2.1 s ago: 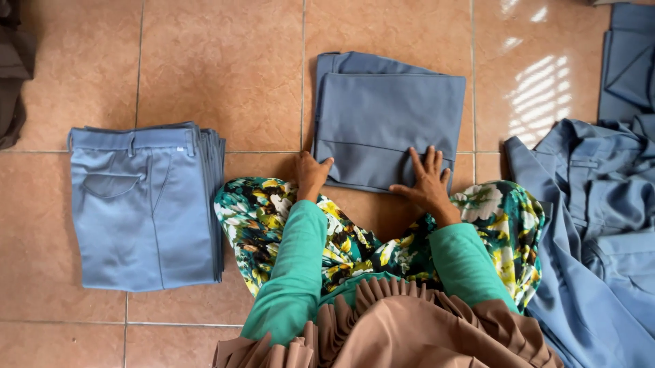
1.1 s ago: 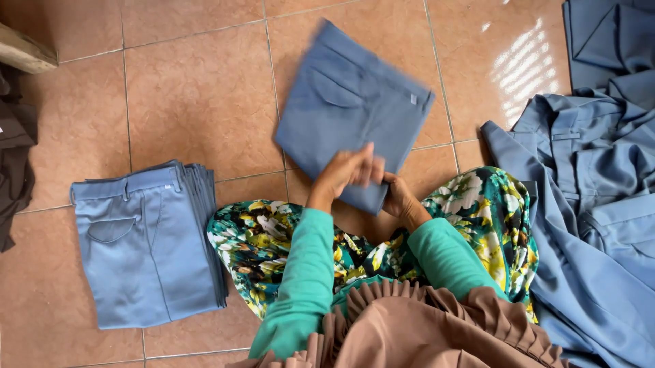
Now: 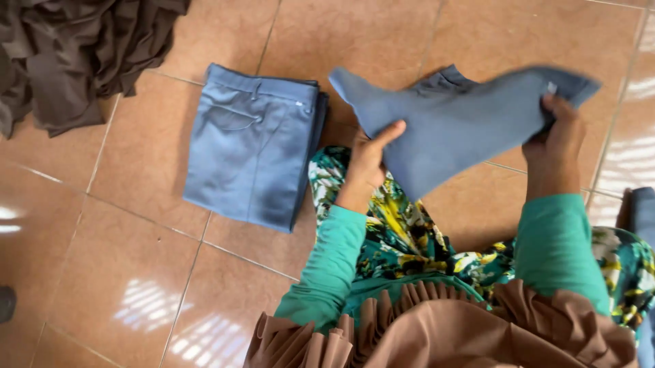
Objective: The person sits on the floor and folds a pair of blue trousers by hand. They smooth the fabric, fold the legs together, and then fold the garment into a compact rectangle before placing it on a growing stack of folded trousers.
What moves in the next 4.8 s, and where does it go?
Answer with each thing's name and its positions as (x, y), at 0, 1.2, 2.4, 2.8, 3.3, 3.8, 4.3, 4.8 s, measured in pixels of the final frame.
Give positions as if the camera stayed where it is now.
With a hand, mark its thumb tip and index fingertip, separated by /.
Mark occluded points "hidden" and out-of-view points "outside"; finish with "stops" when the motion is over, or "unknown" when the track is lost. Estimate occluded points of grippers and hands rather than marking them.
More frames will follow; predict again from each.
blue trousers: (461, 125) (264, 139) stops
left hand: (401, 126)/(391, 111) (256, 186)/(223, 180) (540, 184)/(547, 158) outside outside outside outside outside
right hand: (542, 100)/(544, 93) (328, 114)/(332, 95) (572, 186)/(600, 173) outside outside outside outside outside

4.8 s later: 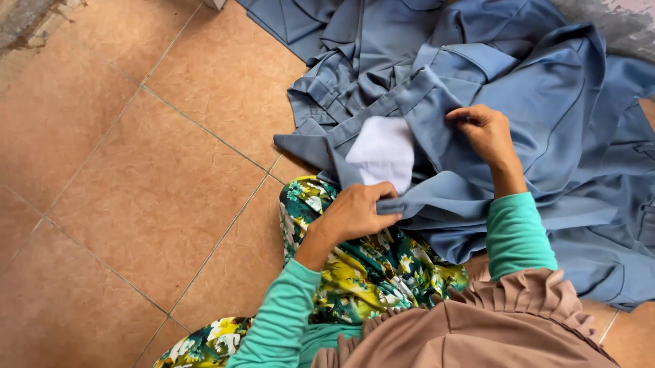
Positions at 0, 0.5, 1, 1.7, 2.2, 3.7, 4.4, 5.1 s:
blue trousers: (491, 143) (482, 170) (445, 144) (322, 133) (224, 193) (130, 278) (132, 275) (92, 283)
left hand: (395, 213)/(393, 200) (370, 157)/(367, 139) (272, 134)/(268, 111) (191, 253)/(194, 253) (131, 334)/(130, 330) (160, 295)/(187, 284) (173, 301)/(188, 291) (61, 293)/(97, 277)
right hand: (456, 128)/(447, 117) (404, 174)/(405, 154) (435, 122)/(445, 117) (318, 164)/(320, 162) (234, 232)/(235, 229) (250, 206)/(247, 212) (246, 213)/(255, 206) (241, 177)/(242, 176)

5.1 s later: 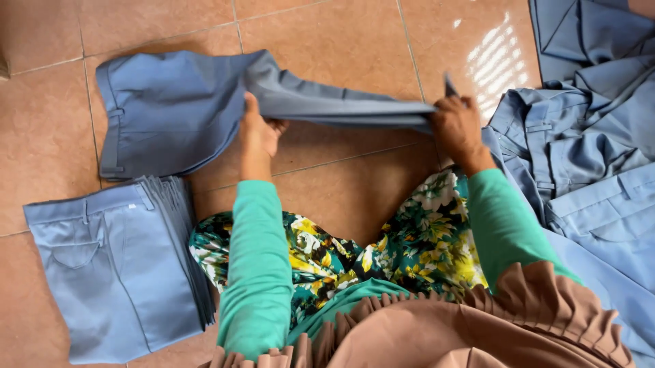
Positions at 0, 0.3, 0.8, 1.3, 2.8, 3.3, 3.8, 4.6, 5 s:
blue trousers: (261, 102) (260, 101) (252, 113) (265, 125) (265, 131) (354, 115) (291, 119) (289, 124) (371, 125)
left hand: (246, 90)/(260, 101) (174, 105)/(199, 95) (205, 142)/(218, 143) (218, 173)/(221, 181) (304, 190)/(300, 174) (398, 184)/(402, 159) (288, 135)/(306, 133) (300, 162)/(296, 146) (396, 177)/(390, 158)
right hand: (432, 121)/(432, 121) (441, 108)/(424, 87) (432, 108)/(422, 111) (428, 176)/(415, 163) (413, 145)/(428, 138) (557, 91)/(550, 66) (346, 114)/(354, 94) (415, 132)/(418, 125) (454, 104)/(455, 85)

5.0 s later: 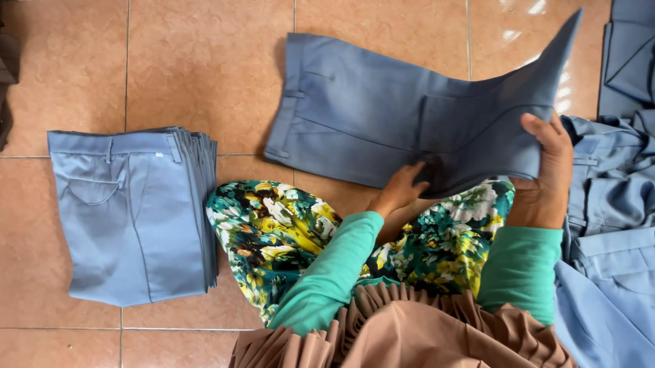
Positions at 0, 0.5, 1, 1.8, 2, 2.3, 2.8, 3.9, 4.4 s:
blue trousers: (414, 123) (372, 121) (367, 119) (325, 144) (329, 122) (374, 126) (370, 128) (83, 223) (118, 222)
left hand: (424, 181)/(421, 160) (300, 117)/(304, 137) (304, 147)/(285, 135) (316, 154)/(300, 139) (369, 131)/(353, 108) (371, 176)/(368, 203) (354, 170)/(343, 170) (128, 278)/(107, 283) (150, 279)/(95, 313)
right hand: (520, 118)/(524, 98) (351, 143)/(354, 119) (365, 196)/(377, 156) (368, 201)/(358, 174) (367, 178)/(367, 171) (393, 167)/(377, 172) (397, 161)/(383, 163) (153, 154)/(168, 122) (181, 163)/(193, 129)

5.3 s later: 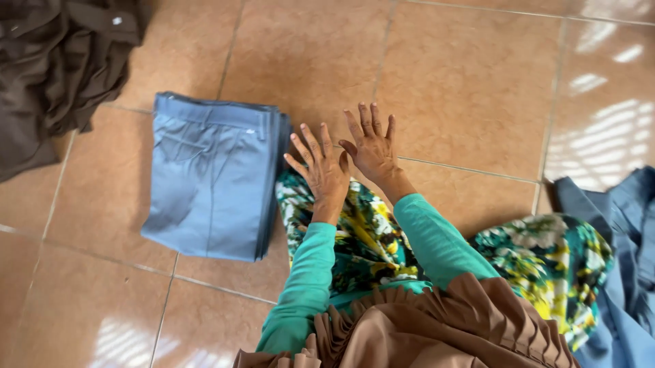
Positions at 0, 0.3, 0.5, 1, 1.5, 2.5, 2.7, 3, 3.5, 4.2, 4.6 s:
blue trousers: outside outside outside outside outside outside outside outside outside outside (605, 196)
left hand: (343, 154)/(321, 125) (411, 162)/(399, 130) (443, 169)/(436, 136) (636, 276)/outside (650, 280)/(637, 279) outside outside (649, 260)/outside outside (611, 96)/outside (423, 145)/(418, 149)
right hand: (340, 142)/(345, 111) (409, 152)/(423, 125) (446, 158)/(465, 133) (650, 278)/outside outside outside outside outside outside outside (547, 205)/(545, 206)

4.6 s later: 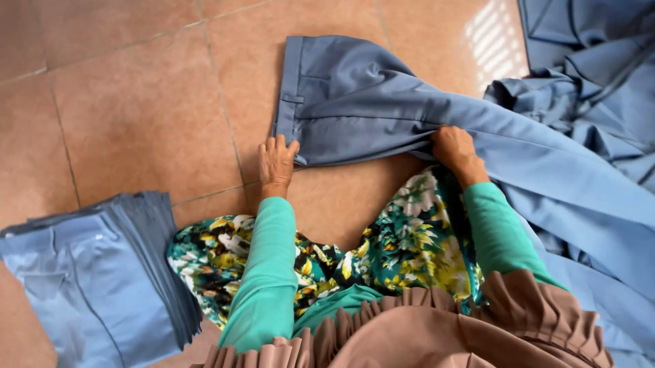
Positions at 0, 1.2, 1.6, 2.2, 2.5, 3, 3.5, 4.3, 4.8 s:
blue trousers: (461, 123) (266, 134) (257, 114) (269, 141) (273, 141) (275, 138) (275, 141) (256, 148) (274, 140)
left hand: (294, 145)/(291, 151) (220, 136)/(248, 139) (128, 107)/(154, 99) (205, 166)/(171, 176) (294, 192)/(292, 177) (269, 166)/(268, 160) (293, 205)/(291, 192) (291, 191)/(290, 188) (313, 199)/(317, 176)
right hand: (437, 143)/(437, 144) (385, 148)/(388, 148) (443, 92)/(420, 62) (387, 159)/(387, 151) (424, 134)/(441, 114) (436, 86)/(421, 59) (426, 134)/(433, 107) (416, 117)/(420, 113) (449, 105)/(455, 96)

